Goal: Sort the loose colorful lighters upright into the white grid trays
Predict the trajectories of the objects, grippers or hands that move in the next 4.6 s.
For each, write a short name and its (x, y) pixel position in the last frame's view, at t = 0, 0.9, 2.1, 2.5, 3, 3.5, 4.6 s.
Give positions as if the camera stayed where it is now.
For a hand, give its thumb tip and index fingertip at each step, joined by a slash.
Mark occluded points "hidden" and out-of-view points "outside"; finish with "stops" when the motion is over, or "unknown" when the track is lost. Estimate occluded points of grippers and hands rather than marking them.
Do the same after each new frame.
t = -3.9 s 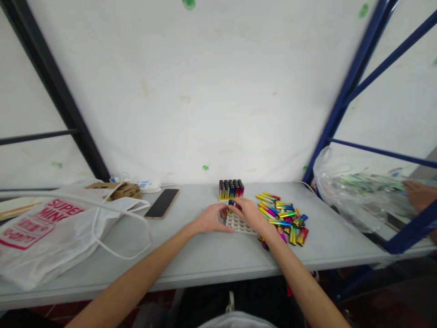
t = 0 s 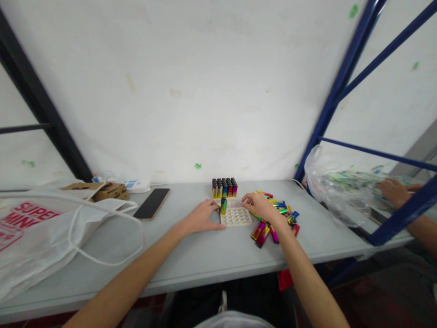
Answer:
white grid tray: (236, 216) (236, 216) (234, 216) (233, 217) (232, 218) (234, 218) (227, 220)
green and yellow lighter: hidden hidden (241, 200) (238, 202) (233, 204) (230, 203) (223, 209)
right hand: (242, 205)/(242, 205) (254, 196)/(253, 198) (233, 197)/(240, 207) (231, 199)/(237, 209) (225, 204)/(226, 206) (226, 208)/(229, 210) (220, 211)/(227, 205)

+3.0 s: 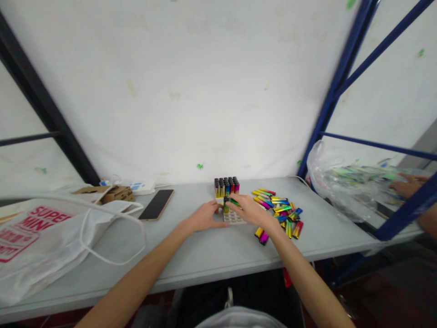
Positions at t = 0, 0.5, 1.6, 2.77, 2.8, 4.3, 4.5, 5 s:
green and yellow lighter: (235, 202) (233, 202) (226, 208) stops
magenta and gold lighter: hidden hidden hidden (266, 196) (266, 196) (246, 191) (243, 189) (244, 196)
right hand: (227, 202)/(229, 205) (229, 206)/(231, 209) (223, 210)/(229, 203) (264, 199)/(264, 199) (263, 200)/(264, 200) (246, 184)/(244, 186) (241, 186)/(241, 191) (238, 193)/(244, 203)

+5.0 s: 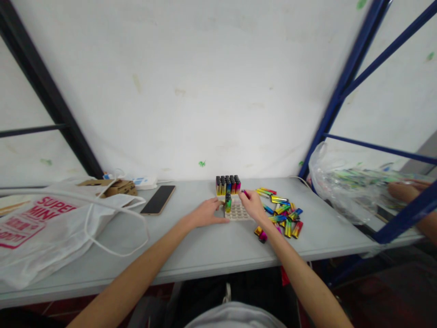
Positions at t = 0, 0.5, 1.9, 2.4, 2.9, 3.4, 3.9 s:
magenta and gold lighter: (245, 194) (245, 195) (229, 208) stops
blue and yellow lighter: hidden hidden hidden (269, 201) (262, 189) (250, 190) (249, 190)
right hand: (239, 191)/(244, 201) (238, 191)/(243, 201) (230, 214)/(234, 215) (267, 207)/(266, 206) (257, 191)/(257, 188) (248, 185)/(248, 188) (242, 188)/(249, 198)

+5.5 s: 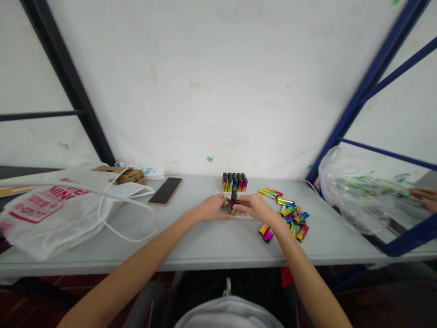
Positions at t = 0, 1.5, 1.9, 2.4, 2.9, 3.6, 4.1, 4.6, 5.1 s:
gold and yellow lighter: (263, 206) (263, 206) (261, 205) (260, 203) (256, 193) (255, 193) (253, 195) (251, 197) (242, 198)
right hand: (233, 206)/(237, 211) (91, 322)/(99, 297) (244, 202)/(251, 217) (263, 204)/(264, 204) (258, 185)/(258, 191) (248, 188)/(250, 200) (247, 193)/(251, 203) (243, 192)/(245, 199) (239, 197)/(241, 203)

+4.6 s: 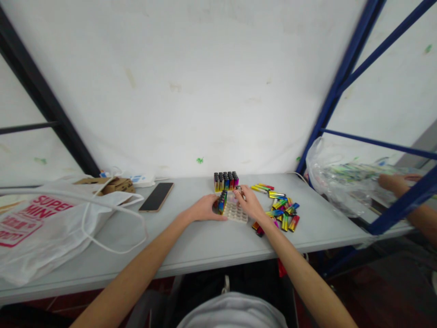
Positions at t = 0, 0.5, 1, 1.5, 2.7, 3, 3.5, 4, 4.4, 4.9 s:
gold and yellow lighter: (242, 194) (234, 196) (230, 200) stops
red and yellow lighter: (264, 187) (264, 187) (264, 187) (257, 187) (252, 189) (246, 191) (243, 193) (247, 193) (245, 194) (240, 194)
right hand: (235, 190)/(237, 197) (231, 196)/(233, 201) (232, 204)/(231, 203) (253, 191)/(251, 188) (251, 188)/(248, 185) (242, 190)/(245, 191) (239, 188)/(237, 193) (240, 189)/(248, 199) (239, 191)/(247, 201) (234, 193)/(236, 198)

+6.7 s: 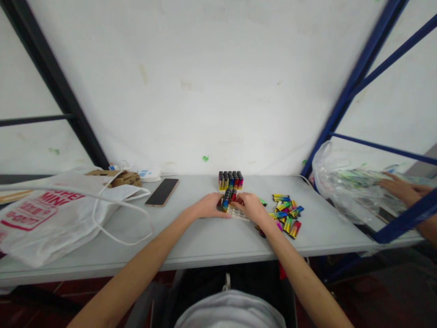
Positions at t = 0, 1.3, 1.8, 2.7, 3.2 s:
right hand: (232, 203)/(236, 204) (253, 186)/(253, 182) (246, 184)/(244, 186) (245, 187)/(252, 197) (243, 190)/(249, 198)

